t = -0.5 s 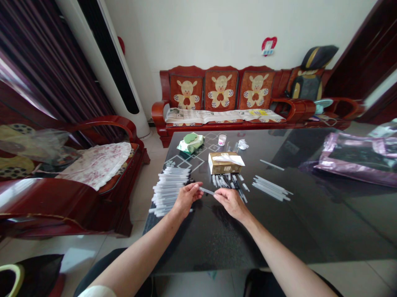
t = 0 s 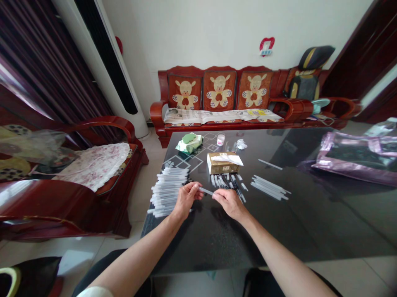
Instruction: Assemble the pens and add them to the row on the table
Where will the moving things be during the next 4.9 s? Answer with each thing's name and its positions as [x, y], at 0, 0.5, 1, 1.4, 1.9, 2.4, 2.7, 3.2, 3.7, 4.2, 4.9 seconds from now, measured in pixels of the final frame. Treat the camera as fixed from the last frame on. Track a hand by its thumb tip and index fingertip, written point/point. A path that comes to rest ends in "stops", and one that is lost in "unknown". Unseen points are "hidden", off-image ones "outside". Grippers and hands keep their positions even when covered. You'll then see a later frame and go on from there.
left hand: [200, 184]/[202, 187] [202, 187]/[203, 190] [202, 187]/[203, 189] [201, 187]/[201, 191] [201, 187]/[201, 191] [202, 188]/[203, 192] [196, 181]/[201, 185] [200, 186]/[198, 197] [200, 187]/[196, 199] [200, 187]/[196, 200] [202, 187]/[200, 200]
right hand: [215, 195]/[214, 201] [217, 194]/[217, 202] [216, 194]/[216, 202] [213, 199]/[215, 207] [213, 199]/[214, 207] [216, 196]/[216, 205] [216, 193]/[214, 200] [214, 196]/[213, 204] [214, 197]/[214, 207] [214, 199]/[216, 209] [217, 196]/[215, 205]

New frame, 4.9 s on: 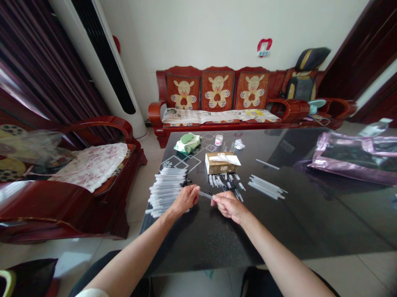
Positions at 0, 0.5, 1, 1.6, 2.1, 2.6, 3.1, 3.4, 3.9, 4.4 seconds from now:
translucent white pen: [205, 196] [203, 192] [204, 193] [203, 195] [189, 179] [173, 176] hidden hidden hidden hidden
translucent pen barrel: hidden hidden hidden hidden hidden hidden hidden hidden [250, 189] [211, 203]
left hand: [200, 186]/[198, 200] [197, 185]/[200, 189] [199, 187]/[198, 193] [201, 190]/[199, 192] [180, 182]/[181, 181] [163, 179]/[165, 178] [187, 184]/[191, 179] [194, 191]/[200, 188] [203, 196]/[206, 193] [207, 193]/[205, 195]
right hand: [214, 196]/[213, 204] [212, 195]/[210, 202] [212, 196]/[211, 204] [212, 196]/[210, 203] [219, 189]/[217, 193] [225, 186]/[223, 190] [253, 179]/[252, 181] [264, 191]/[263, 192] [245, 187]/[244, 189] [215, 199]/[215, 201]

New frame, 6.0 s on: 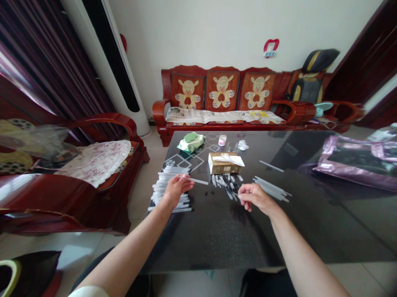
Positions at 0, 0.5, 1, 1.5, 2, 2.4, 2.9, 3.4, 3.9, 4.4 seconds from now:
translucent pen barrel: [196, 181] [198, 183] [211, 194] [210, 190] [204, 184] [205, 185] [206, 185] stops
small black pen end cap: [213, 193] [213, 193] [213, 193] [213, 193] [213, 193] [213, 197] [221, 185] stops
left hand: [188, 176]/[188, 177] [191, 177]/[192, 179] [204, 187]/[205, 188] [201, 187]/[200, 185] [195, 183]/[195, 181] [196, 184]/[196, 181] [196, 185]/[195, 184] stops
right hand: [239, 196]/[240, 198] [235, 199]/[236, 201] [226, 200]/[224, 197] [228, 190]/[221, 190] [217, 197]/[212, 190] [214, 199]/[213, 199] [223, 189]/[222, 185] stops

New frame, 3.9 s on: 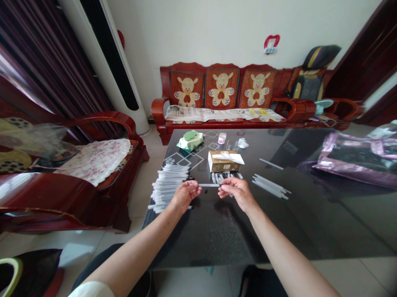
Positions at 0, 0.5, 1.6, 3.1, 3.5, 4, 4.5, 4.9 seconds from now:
translucent pen barrel: [207, 185] [207, 185] [209, 185] [209, 185] [208, 186] [202, 185] [200, 189] [201, 190]
left hand: [197, 184]/[196, 183] [198, 184]/[196, 183] [200, 184]/[196, 184] [200, 185]/[196, 184] [199, 184]/[196, 183] [199, 181]/[200, 182] [202, 186]/[202, 184] [206, 189]/[205, 188]
right hand: [223, 186]/[221, 184] [223, 186]/[221, 184] [224, 182]/[223, 188] [223, 184]/[221, 187] [222, 183]/[221, 191] [219, 185]/[215, 189] [251, 176]/[249, 176] [251, 180]/[249, 181]

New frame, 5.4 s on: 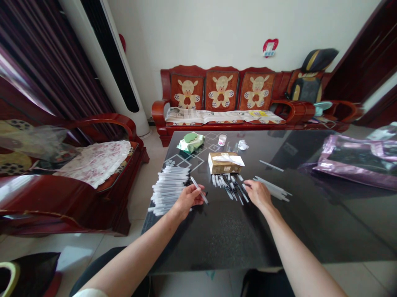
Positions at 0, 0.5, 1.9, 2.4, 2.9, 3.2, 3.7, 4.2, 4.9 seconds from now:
translucent pen barrel: [199, 190] [201, 192] [205, 191] [212, 187] [206, 189] [206, 190] stops
pen refill with grip tip: [243, 186] [244, 187] [213, 204] [218, 191] [217, 195] [217, 194] hidden hidden hidden
left hand: [204, 188]/[204, 188] [205, 190]/[205, 191] [210, 194]/[211, 197] [195, 182]/[195, 179] [196, 183]/[196, 180] [199, 185]/[198, 182] [199, 184]/[201, 184] stops
right hand: [246, 186]/[244, 183] [245, 186]/[244, 183] [209, 205]/[209, 190] [222, 193]/[216, 194] [221, 195]/[217, 199] [220, 195]/[216, 199] [214, 197]/[212, 202] [213, 199]/[210, 200] [214, 196]/[211, 205]

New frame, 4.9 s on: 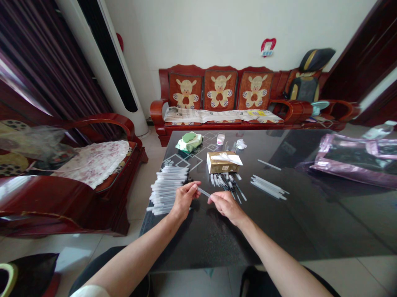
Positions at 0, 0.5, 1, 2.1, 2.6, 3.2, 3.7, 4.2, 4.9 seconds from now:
translucent pen barrel: [203, 192] [203, 191] [171, 170] [168, 175] hidden hidden hidden hidden hidden
translucent pen barrel: hidden hidden hidden hidden hidden [212, 193] [201, 194] [200, 193] [196, 187]
pen refill with grip tip: [242, 194] [242, 194] [242, 194] [242, 194] [242, 194] [242, 194] [242, 194] [241, 191] [224, 205]
left hand: [198, 185]/[201, 183] [196, 182]/[196, 181] [163, 168]/[161, 167] [158, 176]/[157, 175] [177, 174]/[180, 170] [211, 199]/[210, 195] [204, 188]/[204, 195] [203, 188]/[204, 194] [194, 182]/[197, 184]
right hand: [212, 195]/[209, 204] [214, 192]/[210, 200] [216, 191]/[212, 198] [278, 194]/[275, 192] [279, 195]/[277, 194] [218, 201]/[220, 202] [240, 190]/[242, 192] [244, 189]/[244, 192] [229, 208]/[229, 210]

